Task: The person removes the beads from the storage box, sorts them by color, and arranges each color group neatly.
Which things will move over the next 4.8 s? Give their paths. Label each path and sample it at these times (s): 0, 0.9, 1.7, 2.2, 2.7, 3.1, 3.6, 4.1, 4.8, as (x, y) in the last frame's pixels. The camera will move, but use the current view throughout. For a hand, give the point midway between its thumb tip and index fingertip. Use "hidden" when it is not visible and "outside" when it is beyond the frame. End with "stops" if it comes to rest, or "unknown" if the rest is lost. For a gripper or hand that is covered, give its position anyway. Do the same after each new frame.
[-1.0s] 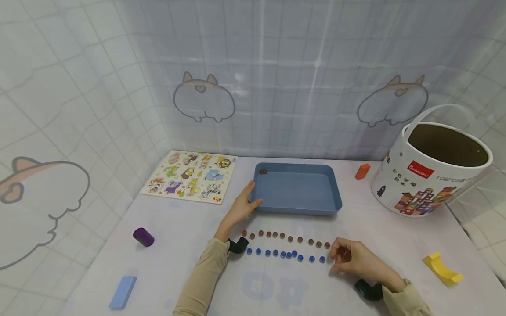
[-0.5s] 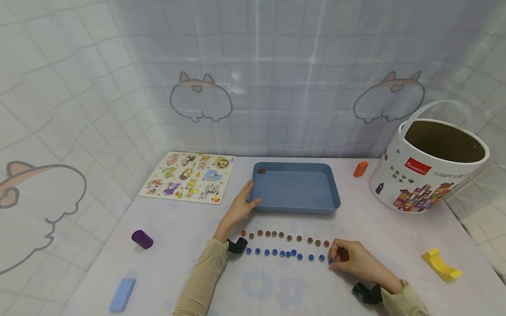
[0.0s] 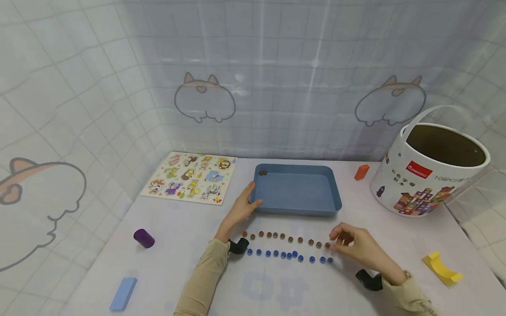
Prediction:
red glass bead: (265, 173) hidden (263, 168) (293, 163) (320, 202) (334, 232) (335, 247) stops
right hand: (324, 245) (257, 169) (255, 174) (285, 165) (314, 204) (328, 233) (326, 248) (322, 220) (269, 173)

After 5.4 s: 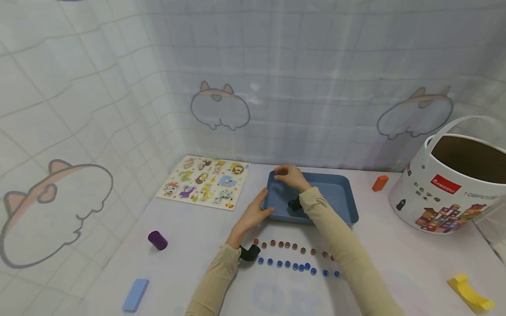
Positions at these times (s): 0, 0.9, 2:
red glass bead: (276, 179) (272, 177) (338, 196)
right hand: (268, 175) (265, 182) (331, 195)

